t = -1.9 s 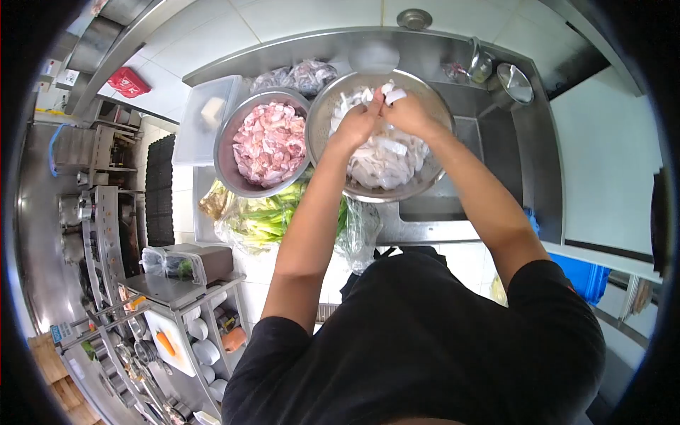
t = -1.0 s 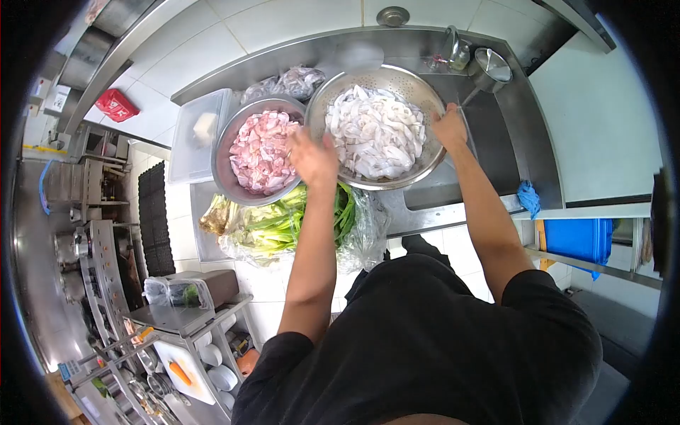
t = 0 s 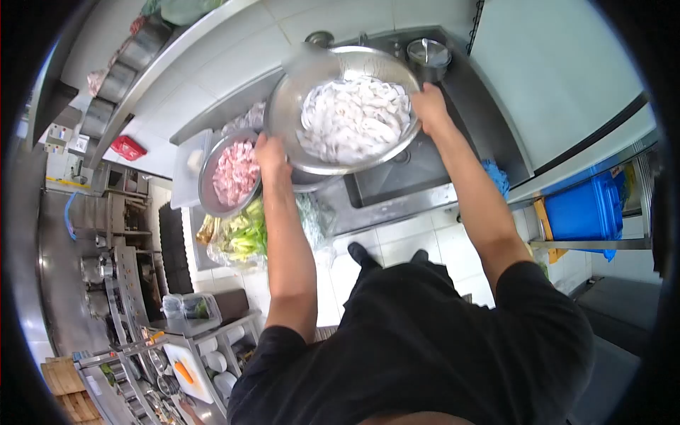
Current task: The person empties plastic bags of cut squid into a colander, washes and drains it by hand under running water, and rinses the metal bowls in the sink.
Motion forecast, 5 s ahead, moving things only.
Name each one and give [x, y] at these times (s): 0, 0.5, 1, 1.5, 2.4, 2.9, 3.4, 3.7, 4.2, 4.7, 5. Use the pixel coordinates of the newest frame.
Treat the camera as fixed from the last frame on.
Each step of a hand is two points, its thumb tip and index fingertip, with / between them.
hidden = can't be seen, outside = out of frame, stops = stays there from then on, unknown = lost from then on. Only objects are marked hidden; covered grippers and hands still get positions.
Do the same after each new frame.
perforated steel colander: [345, 109] [440, 169] [447, 178] [447, 177] [446, 173] [452, 180] [449, 177] [449, 176] [447, 178] [439, 150] [424, 155]
steel mixing bowl: [308, 178] [308, 178] [317, 136] [336, 120] [396, 98] [408, 124] [307, 133] [315, 148] [309, 148] stops
pile of white cut squid: [354, 119] [440, 173] [442, 178] [442, 177] [443, 174] [445, 178] [442, 174] [442, 175] [443, 175] [443, 162] [421, 157]
left hand: [286, 134]/[280, 124] [389, 181]/[386, 171] [316, 169]/[313, 173] [317, 145]/[312, 139] [384, 124]/[386, 126] [397, 149]/[398, 153] [296, 168]/[284, 159] [304, 182]/[292, 178] [373, 177]/[381, 188] [385, 150]/[385, 146] [363, 150]/[365, 148]
right hand: [417, 93]/[418, 84] [493, 170]/[491, 165] [497, 188]/[497, 184] [498, 185]/[499, 180] [498, 181]/[496, 175] [498, 181]/[497, 176] [499, 183]/[499, 177] [499, 182]/[498, 177] [498, 182]/[497, 176] [496, 167]/[494, 170] [489, 162]/[485, 163]

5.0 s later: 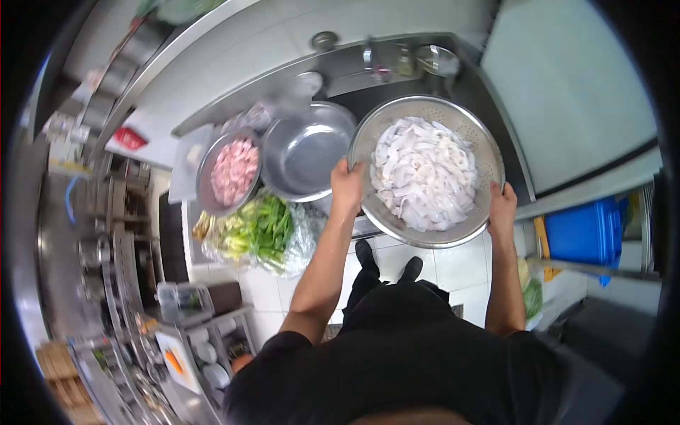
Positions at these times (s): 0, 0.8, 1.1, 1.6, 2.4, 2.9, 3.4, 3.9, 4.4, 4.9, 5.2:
perforated steel colander: [426, 172] [305, 144] [304, 144] [304, 117] [443, 150] [443, 157] [453, 147] [441, 151] [476, 152] [485, 143] [483, 136]
steel mixing bowl: [308, 151] [308, 151] [308, 151] [308, 151] [308, 151] [308, 151] [308, 151] [308, 151] [316, 147] [356, 132] [327, 142]
pile of white cut squid: [423, 174] [305, 151] [306, 148] [302, 122] [445, 165] [446, 145] [446, 157] [439, 160] [471, 157] [480, 147] [478, 139]
left hand: [362, 163]/[364, 160] [270, 178]/[270, 173] [269, 174]/[266, 169] [254, 154]/[251, 145] [391, 150]/[388, 139] [390, 157]/[387, 146] [394, 152]/[391, 140] [381, 133]/[381, 130] [326, 176]/[333, 176] [342, 178]/[316, 156] [322, 192]/[293, 179]
right hand: [493, 185]/[489, 185] [352, 113]/[358, 111] [350, 121]/[354, 119] [377, 106]/[377, 97] [496, 173]/[495, 168] [498, 169]/[497, 163] [503, 167]/[501, 157] [479, 201]/[472, 196] [505, 208]/[502, 205] [514, 197]/[511, 195] [509, 191]/[508, 189]

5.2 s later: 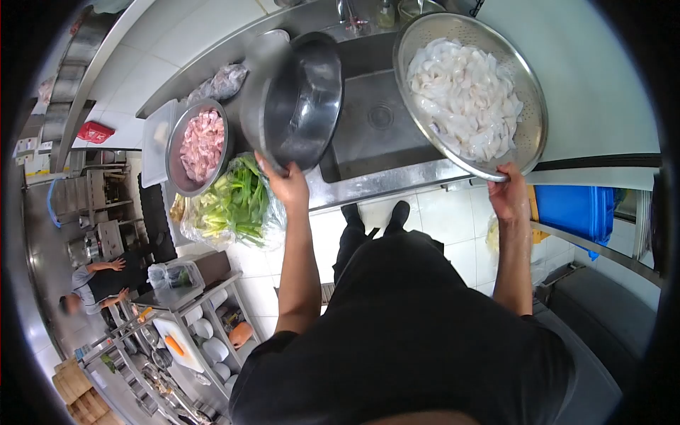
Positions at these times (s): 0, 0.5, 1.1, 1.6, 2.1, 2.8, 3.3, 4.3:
perforated steel colander: [471, 97] [426, 70] [434, 86] [393, 93] [260, 109] [335, 56] [408, 89] [388, 84]
steel mixing bowl: [293, 104] [287, 114] [299, 105] [313, 139] [294, 151] [281, 123] stops
pile of white cut squid: [464, 99] [429, 80] [420, 79] [389, 103] [286, 142] [282, 127] [283, 120] [283, 120]
left hand: [290, 162]/[257, 152] [281, 168]/[266, 159] [288, 150]/[278, 142] [307, 184]/[300, 175] [294, 191]/[300, 184] [285, 166]/[291, 160] [347, 164]/[338, 152] [348, 81]/[345, 82]
right hand: [499, 159]/[497, 156] [459, 128]/[456, 124] [467, 132]/[462, 122] [443, 124]/[443, 112] [313, 90]/[303, 55] [426, 100]/[427, 58] [461, 94]/[460, 77] [367, 48]/[368, 45]

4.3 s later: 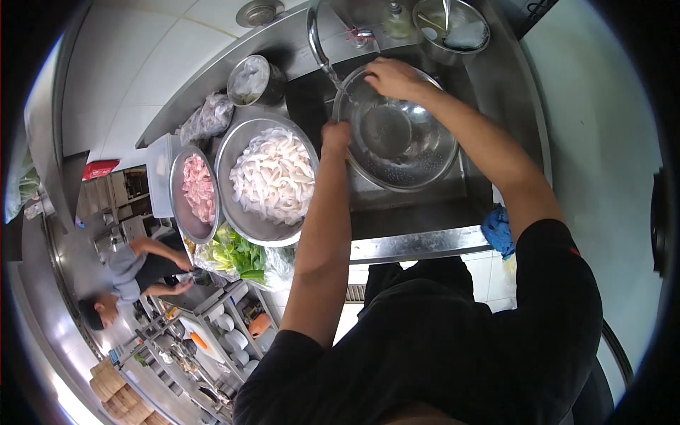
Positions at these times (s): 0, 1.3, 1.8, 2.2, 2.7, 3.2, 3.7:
perforated steel colander: [395, 127] [396, 154] [414, 209] [403, 286] [429, 338] [571, 413] hidden
left hand: [347, 122]/[345, 118] [362, 189]/[369, 156] [367, 242]/[384, 226] [342, 297]/[363, 290] [321, 335]/[309, 324] [411, 394]/[430, 381] [437, 304]/[434, 283]
right hand: [367, 81]/[369, 74] [357, 35]/[360, 24] [370, 31]/[369, 39] [500, 201]/[495, 188] [468, 327]/[487, 297] [540, 408]/[551, 393] unknown

